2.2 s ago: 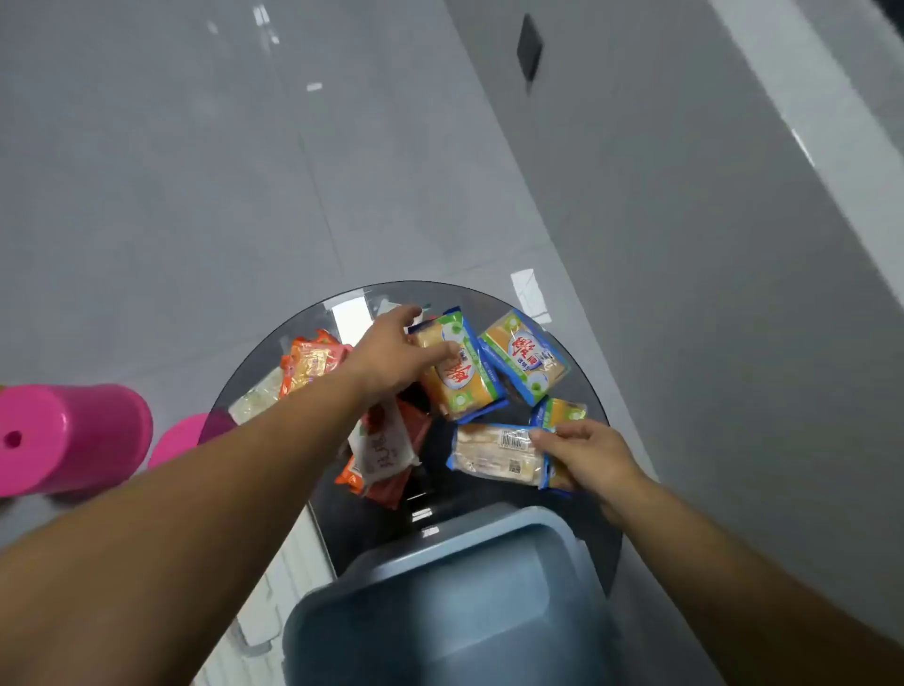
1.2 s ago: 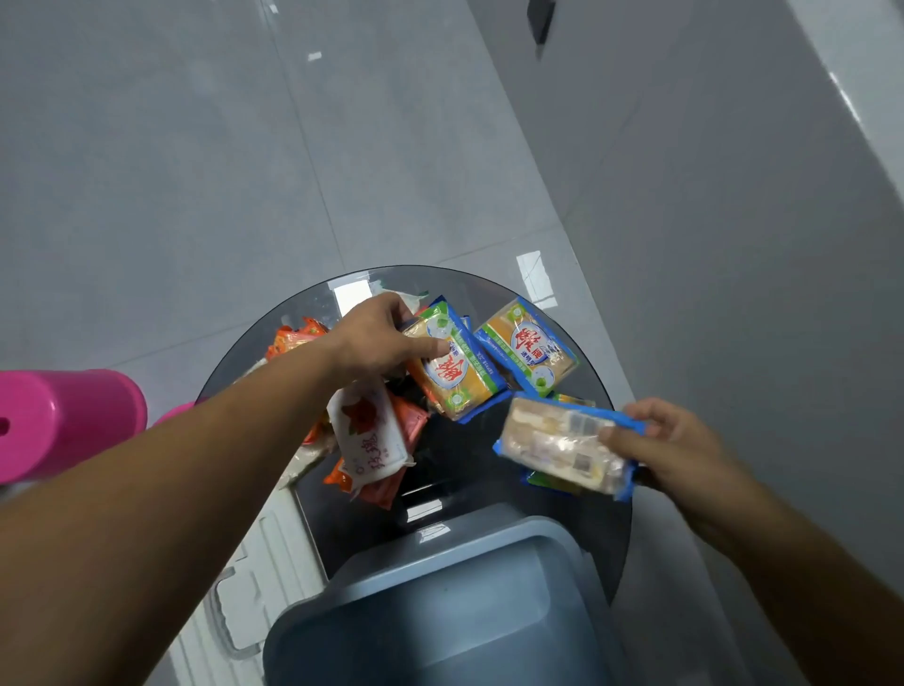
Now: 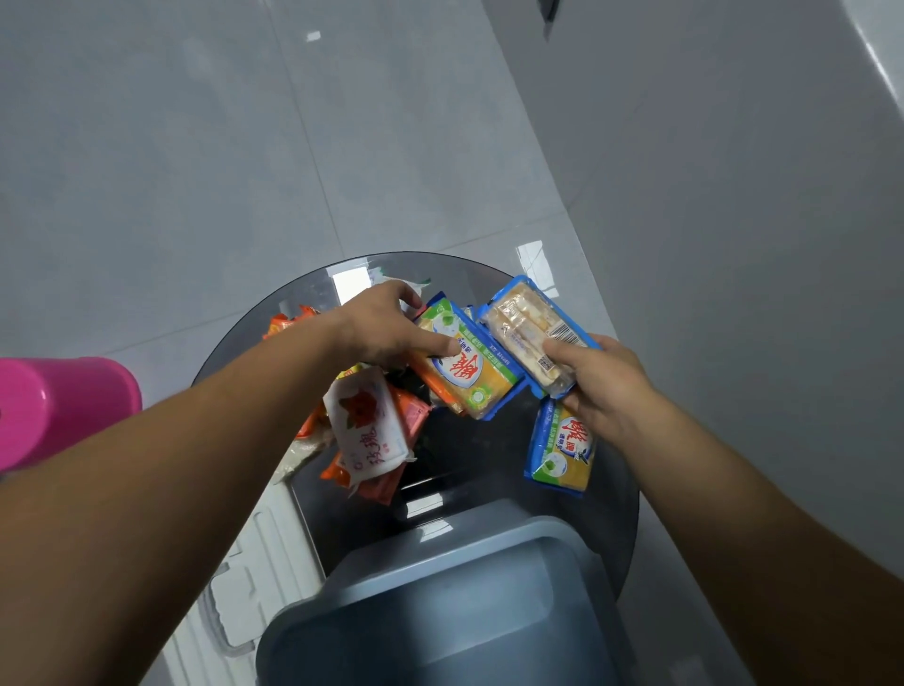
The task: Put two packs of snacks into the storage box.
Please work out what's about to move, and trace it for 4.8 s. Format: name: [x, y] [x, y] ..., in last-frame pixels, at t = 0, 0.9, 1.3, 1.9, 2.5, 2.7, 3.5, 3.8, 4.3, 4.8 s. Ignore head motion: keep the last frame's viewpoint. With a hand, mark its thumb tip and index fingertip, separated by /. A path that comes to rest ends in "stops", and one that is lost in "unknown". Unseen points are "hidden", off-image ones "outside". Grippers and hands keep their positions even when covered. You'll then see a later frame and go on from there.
pale pack with blue edges and barcode: [537, 335] [537, 337] [597, 424] [574, 439] [565, 441] [587, 441] outside [407, 679] [395, 625] [374, 619]
green and yellow pack with blue edges: [466, 358] [464, 361] [469, 366] [481, 371] [479, 389] [470, 396] [299, 555] [283, 545] [289, 562] [302, 556]
left hand: [456, 345]/[427, 312] [462, 351]/[424, 321] [466, 359]/[426, 326] [480, 375]/[444, 323] [472, 389]/[442, 344] [456, 394]/[432, 349] [266, 583]/[272, 534] [240, 565]/[256, 532] [249, 578]/[265, 542] [258, 576]/[279, 532]
right hand: [539, 341]/[556, 343] [571, 331]/[574, 332] [628, 455]/[625, 453] [552, 450]/[562, 453] [541, 453]/[551, 448] [571, 451]/[577, 443] outside/[487, 664] [422, 680]/[426, 617] [402, 606]/[441, 578] [392, 596]/[411, 572]

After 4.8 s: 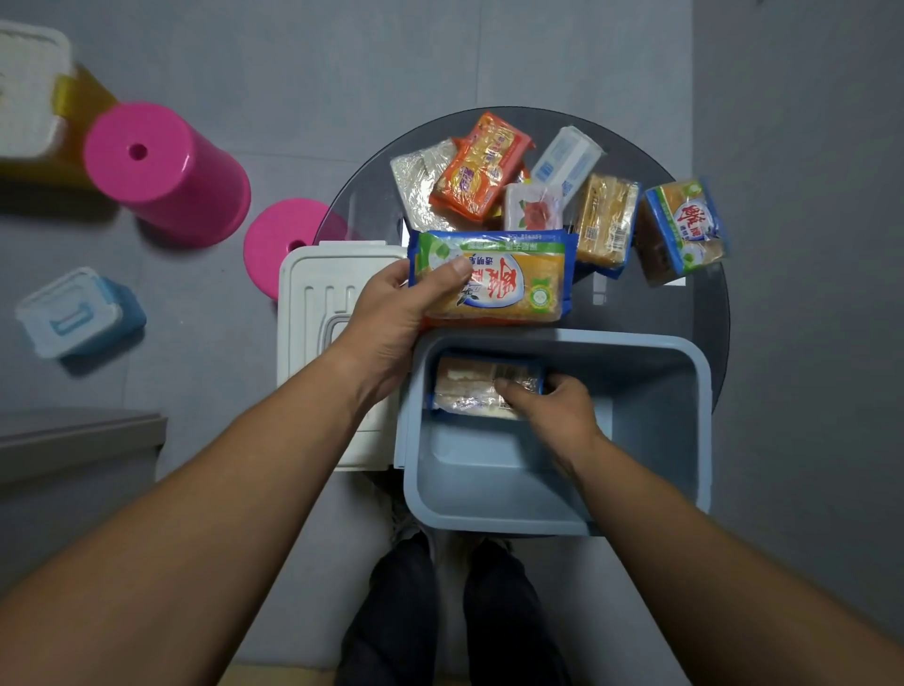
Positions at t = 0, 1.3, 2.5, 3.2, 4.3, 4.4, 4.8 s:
green and yellow pack with blue edges: [493, 277] [532, 447] [494, 452] [484, 446] stops
white pack with red rose: [533, 209] [533, 209] [533, 209] [533, 209] [538, 227] [539, 225] [548, 186]
left hand: [465, 269]/[461, 265] [478, 294]/[465, 292] [486, 309]/[482, 316] [489, 312]/[479, 313] [550, 231]/[521, 234] [551, 233]/[524, 230] [550, 194]/[531, 196]
right hand: [499, 383]/[511, 380] [556, 447]/[554, 429] [506, 440]/[515, 444] [558, 416]/[562, 421] [584, 210]/[601, 239] [581, 212]/[607, 237] [595, 214]/[600, 219]

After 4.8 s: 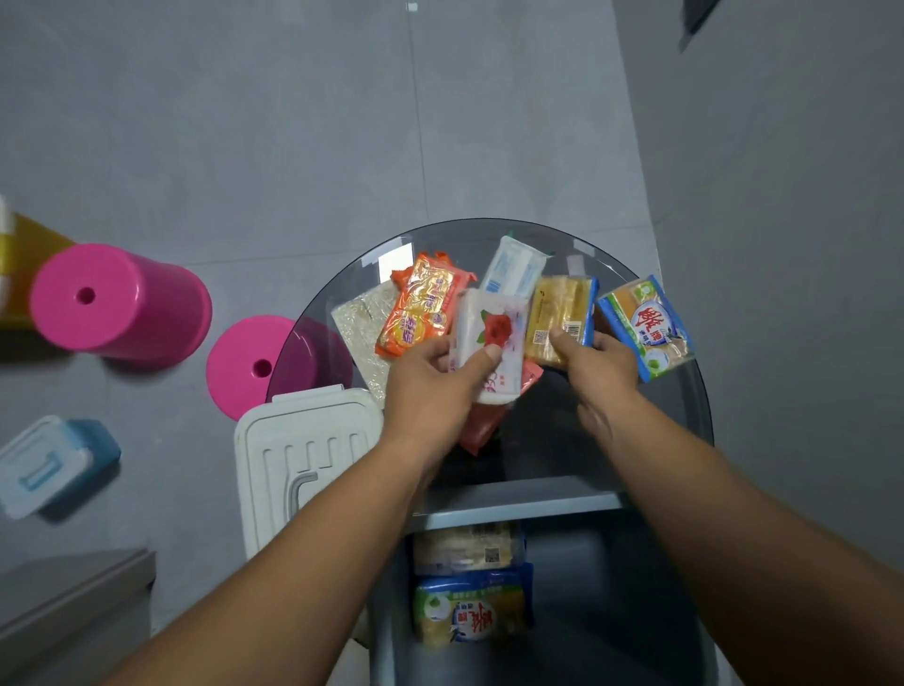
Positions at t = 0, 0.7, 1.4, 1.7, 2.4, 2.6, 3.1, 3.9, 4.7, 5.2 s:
yellow pack with blue edge and barcode: [561, 318] [511, 267] [504, 254] [497, 250] [560, 288] [615, 371] [638, 651] [568, 560] [580, 543] [576, 534]
white pack with red rose: [490, 344] [424, 298] [424, 302] [423, 303] [431, 307] [415, 364] [426, 534] [456, 577] [471, 559] [473, 560]
left hand: [494, 352]/[477, 344] [421, 290]/[411, 295] [438, 307]/[417, 303] [439, 307]/[416, 307] [450, 321]/[428, 312] [436, 378]/[433, 359] [444, 547]/[440, 507] [469, 596]/[463, 539] [492, 582]/[470, 529] [484, 587]/[466, 525]
right hand: [550, 334]/[556, 332] [489, 281]/[507, 296] [472, 266]/[503, 282] [474, 260]/[493, 274] [562, 300]/[552, 290] [632, 400]/[616, 325] [682, 676]/[644, 568] [587, 535]/[578, 528] [569, 519]/[566, 511] [561, 510]/[559, 512]

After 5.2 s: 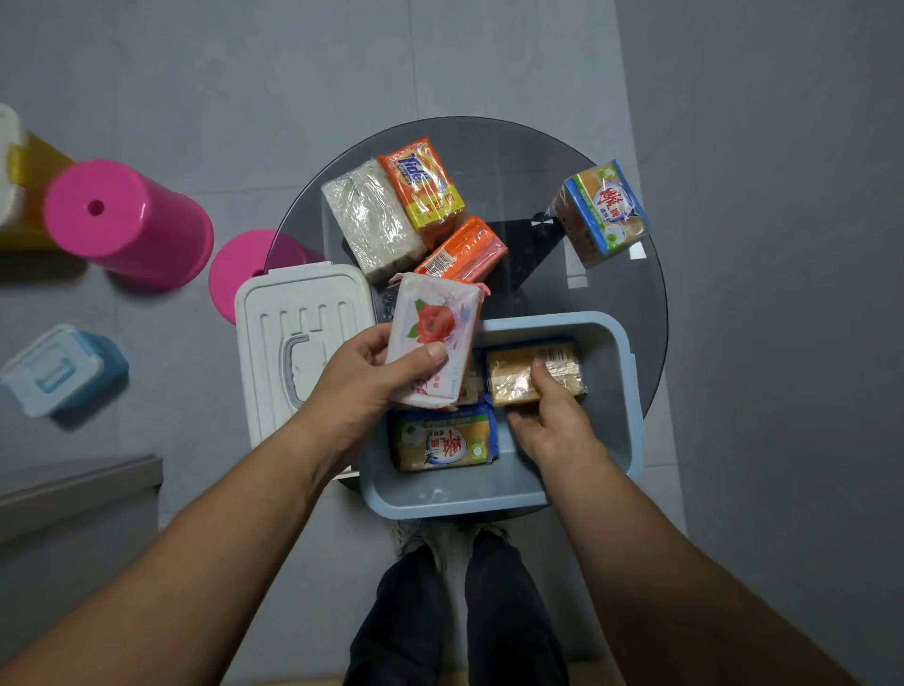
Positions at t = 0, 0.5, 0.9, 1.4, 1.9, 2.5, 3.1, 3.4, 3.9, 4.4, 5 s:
white pack with red rose: [434, 341] [483, 381] [528, 419] [541, 437] [550, 435] [544, 429] [543, 430] [543, 431] [542, 429] [529, 432] [529, 432]
left hand: [442, 355]/[433, 334] [485, 400]/[484, 379] [536, 437]/[535, 417] [526, 448]/[524, 415] [533, 449]/[522, 416] [542, 432]/[507, 406] [531, 416]/[507, 409] [518, 417]/[503, 409] [524, 405]/[494, 401] [500, 344]/[495, 359] [424, 258]/[425, 273]
right hand: [521, 353]/[524, 370] [590, 363]/[532, 375] [562, 415]/[558, 399] [609, 400]/[609, 390] [572, 421]/[580, 388] [583, 414]/[579, 380] [585, 416]/[580, 386] [584, 417]/[577, 391] [584, 416]/[576, 391] [587, 354]/[586, 327] [466, 228]/[502, 227]

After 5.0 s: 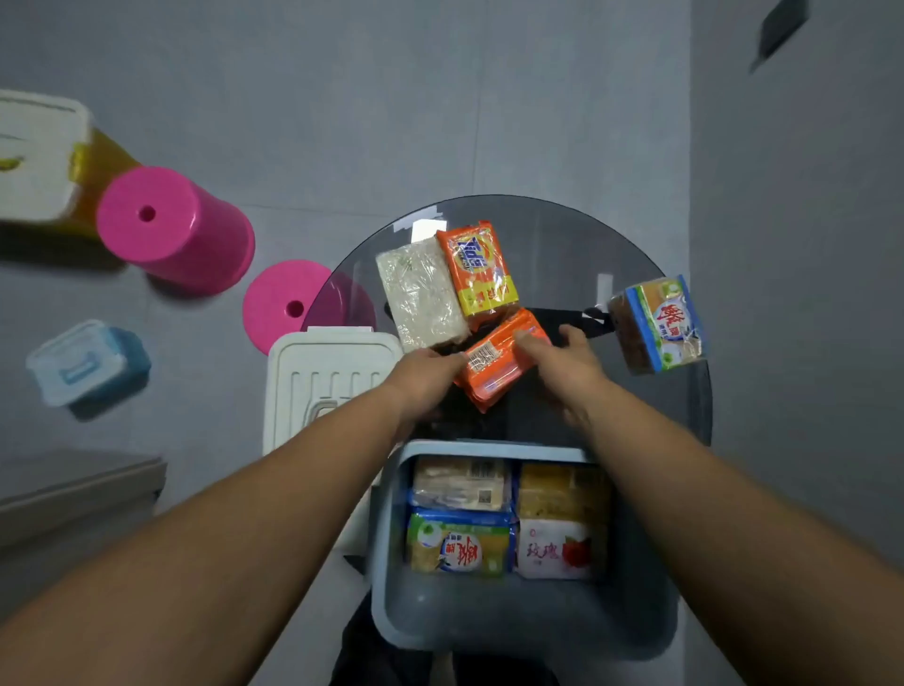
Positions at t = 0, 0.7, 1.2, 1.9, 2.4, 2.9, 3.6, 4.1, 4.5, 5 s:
orange pack with barcode: [500, 358] [506, 364] [561, 363] [486, 508] [467, 502] [459, 505] [451, 508] stops
off-white pack in clear wrap: [421, 294] [421, 294] [421, 294] [421, 294] [421, 294] [421, 294] [425, 295] [424, 303] [427, 310] [581, 509]
left hand: [469, 355]/[467, 368] [481, 369]/[484, 375] [504, 329]/[532, 344] [451, 518]/[479, 503] [439, 519]/[449, 489] [402, 453]/[416, 466] [411, 263]/[394, 240] [410, 259]/[398, 270] [394, 271]/[403, 263] [542, 535]/[542, 477]
right hand: [517, 330]/[552, 325] [524, 336]/[534, 328] [601, 336]/[609, 331] [516, 491]/[520, 479] [501, 482]/[497, 472] [497, 475]/[509, 478] [445, 318]/[451, 337] [448, 311]/[423, 324] [473, 307]/[452, 325] [708, 499]/[637, 504]

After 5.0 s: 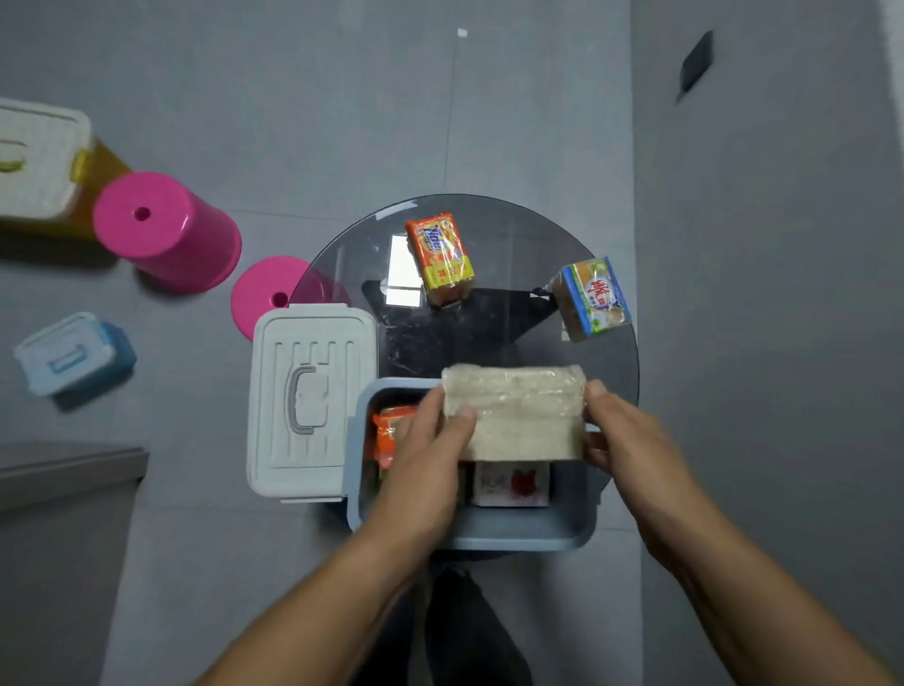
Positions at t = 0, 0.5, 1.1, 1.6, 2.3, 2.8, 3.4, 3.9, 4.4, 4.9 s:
off-white pack in clear wrap: [513, 413] [529, 451] [520, 436] [519, 439] [517, 429] stops
orange and yellow Tide pack: [439, 253] [439, 253] [439, 253] [439, 253] [439, 253] [440, 253] [456, 263] [531, 399] [522, 488] [510, 504]
left hand: [472, 401]/[478, 375] [484, 448]/[506, 444] [489, 436]/[506, 414] [472, 445]/[504, 447] [479, 346]/[488, 363] [433, 258]/[427, 265] [426, 237]/[450, 251] [477, 353]/[512, 383] [494, 449]/[489, 480] [502, 464]/[499, 473]
right hand: [592, 379]/[547, 392] [595, 432]/[566, 452] [569, 423]/[552, 440] [554, 432]/[528, 437] [570, 349]/[553, 369] [471, 245]/[461, 261] [462, 248]/[481, 259] [534, 409]/[568, 387] [530, 528]/[537, 479] [517, 532]/[508, 474]

